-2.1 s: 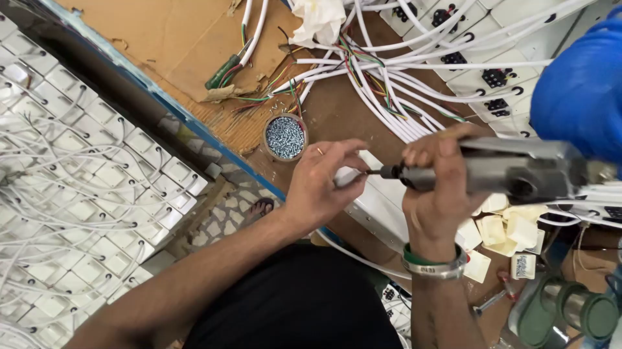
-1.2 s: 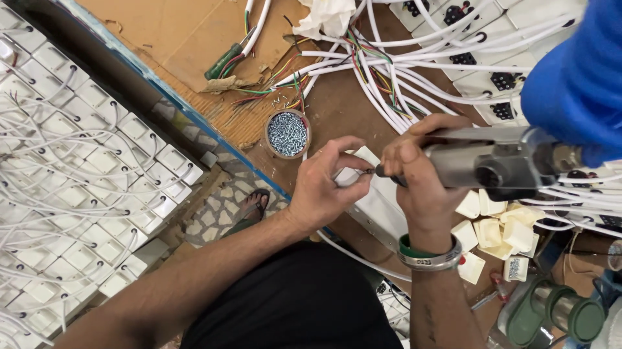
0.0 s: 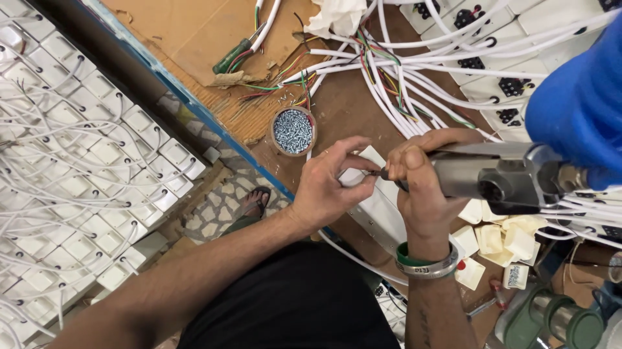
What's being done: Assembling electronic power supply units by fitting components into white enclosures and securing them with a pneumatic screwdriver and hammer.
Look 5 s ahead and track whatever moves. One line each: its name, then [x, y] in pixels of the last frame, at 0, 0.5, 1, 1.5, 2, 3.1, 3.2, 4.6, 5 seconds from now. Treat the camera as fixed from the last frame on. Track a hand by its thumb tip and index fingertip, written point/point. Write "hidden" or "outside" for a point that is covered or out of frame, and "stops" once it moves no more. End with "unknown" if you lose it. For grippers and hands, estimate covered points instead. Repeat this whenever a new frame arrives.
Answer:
silver pneumatic screwdriver: [478, 175] [470, 166] [474, 174] [482, 186] [477, 185] [480, 165] [485, 158] [523, 217] [506, 267]
blue coiled air hose: [581, 102] [580, 80] [576, 82] [591, 137] [590, 101] [620, 73] outside outside [584, 205]
left hand: [373, 182]/[365, 141] [374, 180]/[368, 141] [374, 180]/[367, 140] [374, 181]/[369, 141] [465, 220]/[453, 218] [485, 190]/[501, 192] [487, 187]/[509, 190] [379, 177]/[381, 169] [261, 112]/[262, 102]
right hand: [409, 150]/[423, 147] [407, 148]/[429, 127] [404, 153]/[422, 137] [418, 158]/[438, 137] [420, 172]/[436, 157] [386, 144]/[398, 125] [390, 146]/[402, 128] [464, 187]/[489, 166] [486, 248]/[496, 233]

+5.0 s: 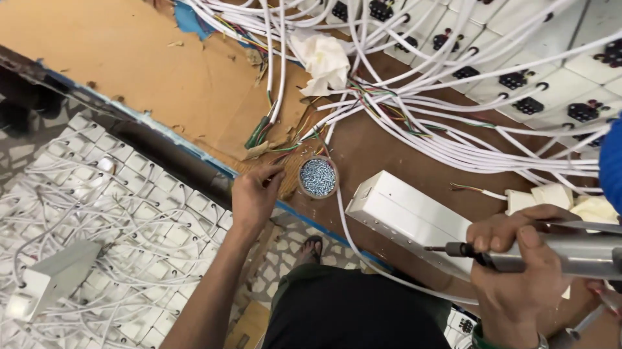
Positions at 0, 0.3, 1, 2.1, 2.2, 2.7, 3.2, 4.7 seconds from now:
silver pneumatic screwdriver: [559, 252] [549, 252] [554, 242] [465, 211] [466, 213] [488, 210] [566, 224] [539, 209]
blue coiled air hose: [612, 165] [605, 155] outside [500, 74] [501, 73] [538, 74] [589, 116] [571, 113]
left hand: [281, 173]/[280, 165] [282, 159]/[280, 149] [339, 193]/[335, 167] [446, 280]/[427, 183] [446, 282]/[427, 185] [439, 275]/[420, 193] [313, 190]/[313, 191] [373, 235]/[376, 225]
right hand: [529, 238]/[534, 219] [517, 236]/[514, 217] [532, 235]/[504, 207] [533, 200]/[428, 195] [532, 198]/[428, 196] [474, 201]/[447, 195] [551, 215]/[526, 220] [533, 195]/[506, 195]

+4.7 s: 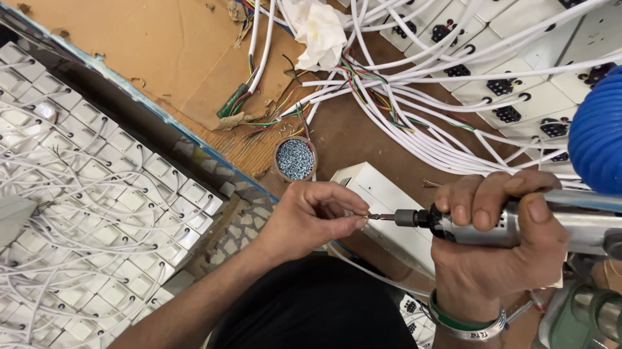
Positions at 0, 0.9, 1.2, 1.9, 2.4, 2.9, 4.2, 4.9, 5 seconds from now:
silver pneumatic screwdriver: [539, 224] [492, 188] [493, 183] [488, 183] [482, 179] [486, 160] [483, 162] [468, 159] [469, 155]
blue coiled air hose: [599, 131] [571, 102] [563, 98] [562, 100] [549, 95] [560, 75] [608, 51] outside outside
small silver screw: [372, 216] [374, 187] [376, 185] [378, 183] [377, 182] [378, 180] hidden hidden hidden
left hand: [358, 224]/[362, 214] [375, 194]/[378, 156] [378, 194]/[378, 157] [379, 194]/[376, 153] [378, 191]/[374, 149] [382, 189]/[375, 148] [384, 187]/[378, 149] [381, 189]/[378, 153] [381, 188]/[379, 155]
right hand: [537, 209]/[508, 204] [437, 170]/[438, 159] [441, 166]/[439, 155] [409, 166]/[432, 156] [404, 166]/[427, 148] [420, 156]/[436, 139] [417, 152]/[438, 130] [482, 157]/[452, 120] [473, 153]/[453, 117]

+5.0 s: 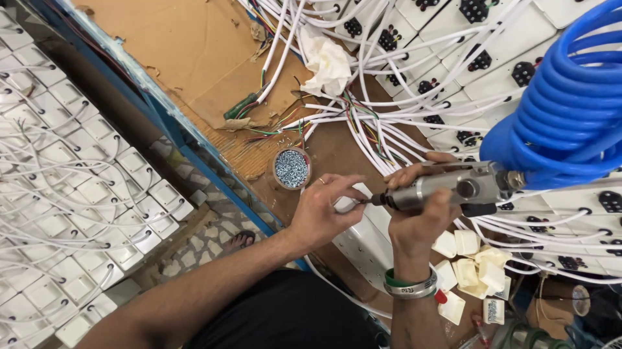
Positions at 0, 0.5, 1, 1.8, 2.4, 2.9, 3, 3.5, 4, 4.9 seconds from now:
silver pneumatic screwdriver: [445, 188] [454, 202] [522, 279] [430, 221] [475, 216] [446, 220] [443, 218] [446, 219] [499, 251] [405, 264]
blue coiled air hose: [564, 111] [564, 128] [575, 201] [426, 113] [581, 190] [553, 161] [546, 160] [552, 169] [560, 177] [414, 155]
left hand: [361, 208]/[366, 178] [360, 207]/[368, 179] [361, 207]/[363, 190] [449, 244]/[438, 241] [359, 213]/[364, 198] [356, 213]/[360, 202] [356, 212]/[360, 201] [358, 212]/[361, 202] [325, 162]/[319, 158] [388, 255]/[398, 255]
right hand: [451, 186]/[436, 156] [421, 180]/[429, 167] [496, 258]/[498, 247] [390, 241]/[410, 227] [442, 192]/[450, 178] [411, 196]/[423, 182] [407, 197]/[419, 183] [406, 198]/[418, 188] [462, 226]/[481, 205] [371, 268]/[387, 251]

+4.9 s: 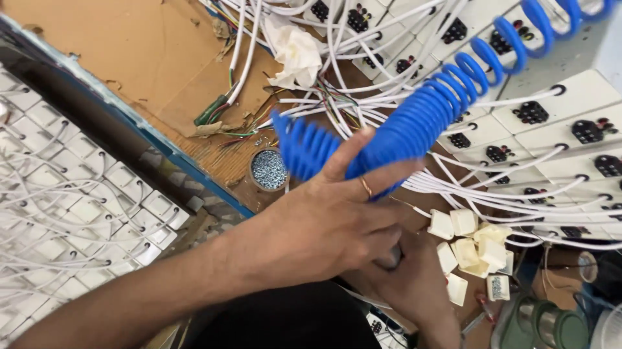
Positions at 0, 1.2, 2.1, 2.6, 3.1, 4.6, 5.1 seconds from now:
silver pneumatic screwdriver: [391, 252] [506, 260] [486, 216] [490, 226] [488, 232] [495, 222] [457, 177]
blue coiled air hose: [389, 136] [529, 168] [526, 140] [527, 143] [537, 154] [565, 154] [526, 132]
small silver screw: hidden hidden hidden hidden hidden [347, 223] [343, 208]
left hand: [365, 246]/[376, 245] [274, 171]/[276, 170] [268, 166]/[271, 158] [265, 169]/[269, 165] [329, 213]/[339, 210] [343, 229]/[349, 200] [342, 215]/[339, 175]
right hand: [361, 258]/[376, 238] [486, 249]/[476, 240] [485, 200]/[476, 189] [489, 211]/[481, 197] [485, 217]/[478, 205] [451, 217]/[450, 186] [392, 171]/[408, 146]

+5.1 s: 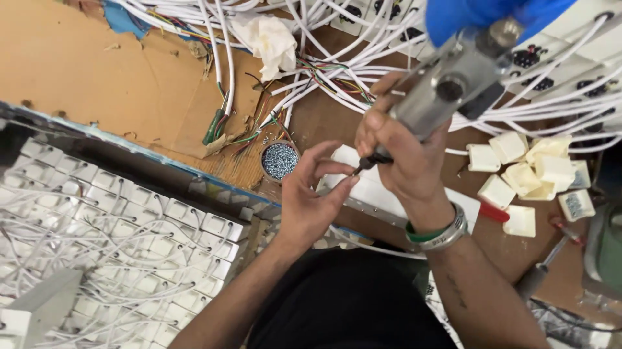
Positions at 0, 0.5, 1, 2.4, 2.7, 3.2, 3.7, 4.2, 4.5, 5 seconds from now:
silver pneumatic screwdriver: [437, 95] [424, 111] [394, 118] [420, 147] [426, 130] [421, 132] [425, 127] [422, 127] [422, 129] [427, 127]
blue coiled air hose: [486, 15] [486, 34] [426, 14] [486, 48] [475, 40] [465, 36] [460, 26] [468, 25] [468, 24] [474, 25]
left hand: [356, 180]/[338, 145] [343, 180]/[343, 138] [359, 181]/[348, 143] [353, 170]/[341, 133] [358, 170]/[344, 136] [357, 170]/[343, 138] [359, 171]/[348, 138] stops
right hand: [371, 118]/[378, 88] [377, 129]/[378, 109] [350, 132]/[357, 108] [364, 140]/[379, 130] [369, 131]/[385, 116] [368, 132]/[384, 107] [369, 129]/[384, 117] [369, 130]/[387, 107] [368, 129]/[387, 109] [370, 129]/[388, 104]

